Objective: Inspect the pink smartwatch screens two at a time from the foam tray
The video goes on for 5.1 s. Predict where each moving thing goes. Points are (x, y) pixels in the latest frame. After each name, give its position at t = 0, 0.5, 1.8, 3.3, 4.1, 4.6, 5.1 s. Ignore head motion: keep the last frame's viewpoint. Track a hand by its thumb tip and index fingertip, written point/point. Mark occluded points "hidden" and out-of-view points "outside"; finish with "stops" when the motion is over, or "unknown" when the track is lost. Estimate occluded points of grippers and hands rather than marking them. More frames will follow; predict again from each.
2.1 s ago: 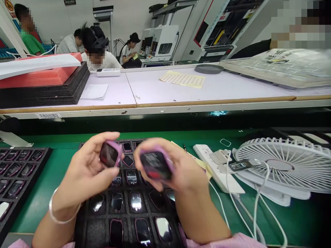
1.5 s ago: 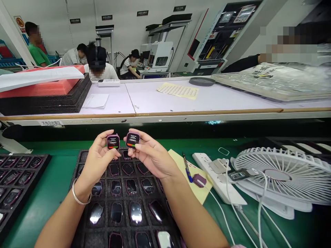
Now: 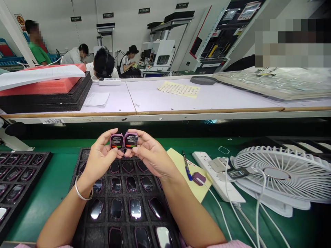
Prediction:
pink smartwatch: (117, 141) (116, 142) (121, 144) (109, 111) (91, 43) (108, 135) (109, 148)
pink smartwatch: (131, 140) (131, 141) (135, 141) (128, 112) (118, 39) (124, 133) (122, 148)
left hand: (120, 148)/(117, 130) (122, 149)/(118, 132) (120, 148)/(122, 134) (111, 118)/(108, 98) (105, 54)/(87, 10) (116, 143)/(109, 121) (116, 150)/(111, 139)
right hand: (131, 148)/(128, 132) (130, 149)/(128, 132) (131, 147)/(130, 133) (134, 102)/(127, 102) (119, 51)/(109, 14) (124, 144)/(120, 122) (123, 149)/(118, 139)

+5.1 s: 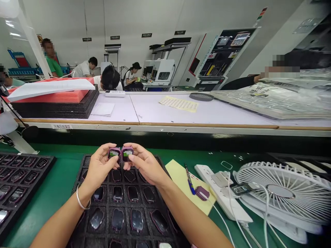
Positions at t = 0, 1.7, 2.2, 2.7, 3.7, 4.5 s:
pink smartwatch: (114, 154) hidden (100, 150) (116, 167) (93, 161) (91, 160)
pink smartwatch: (127, 154) hidden (149, 146) (132, 169) (114, 168) (102, 161)

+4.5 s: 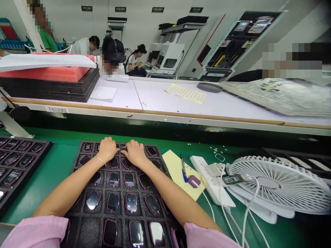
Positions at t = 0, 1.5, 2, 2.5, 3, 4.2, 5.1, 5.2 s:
left hand: (118, 149)/(116, 148) (118, 155)/(117, 146) (117, 155)/(116, 147) (118, 155)/(117, 148) (117, 155)/(117, 147) (118, 155)/(117, 146) (117, 149)/(113, 142) (116, 147)/(114, 142)
right hand: (124, 150)/(126, 149) (126, 155)/(120, 146) (127, 154)/(121, 146) (128, 154)/(121, 146) (128, 154)/(121, 146) (129, 155)/(122, 147) (130, 149)/(124, 145) (130, 148)/(125, 144)

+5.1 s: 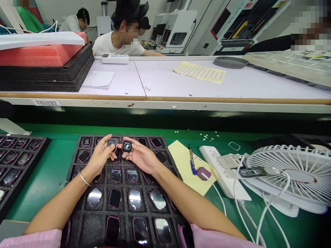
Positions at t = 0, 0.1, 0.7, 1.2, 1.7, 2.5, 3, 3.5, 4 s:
pink smartwatch: (112, 145) (113, 145) (115, 146) (116, 148) (116, 148) stops
left hand: (116, 145)/(112, 136) (115, 142)/(113, 136) (115, 143)/(114, 138) (117, 150)/(116, 142) (118, 151)/(116, 142) (120, 150)/(116, 143) (118, 146)/(117, 143) (119, 150)/(118, 144) (119, 150)/(117, 144)
right hand: (130, 144)/(123, 138) (131, 142)/(125, 138) (128, 147)/(125, 141) (127, 150)/(126, 141) (127, 149)/(125, 141) (127, 152)/(125, 141) (127, 147)/(125, 143) (126, 150)/(125, 143) (127, 150)/(125, 142)

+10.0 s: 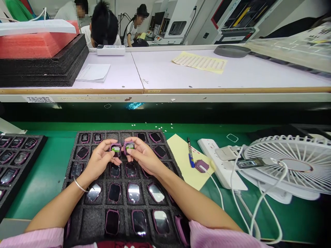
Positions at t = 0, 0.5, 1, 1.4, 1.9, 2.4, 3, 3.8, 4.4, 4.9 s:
pink smartwatch: (116, 149) (115, 149) (114, 148) (110, 119) outside hidden (110, 113) (113, 151) (114, 150) (109, 146)
pink smartwatch: (129, 148) (129, 148) (129, 146) (134, 121) outside hidden (133, 113) (127, 150) stops
left hand: (117, 151)/(116, 142) (115, 152)/(116, 142) (114, 148)/(115, 137) (111, 124)/(110, 106) (120, 27)/outside unknown
right hand: (125, 150)/(125, 142) (126, 154)/(125, 142) (130, 142)/(125, 138) (140, 111)/(129, 111) unknown

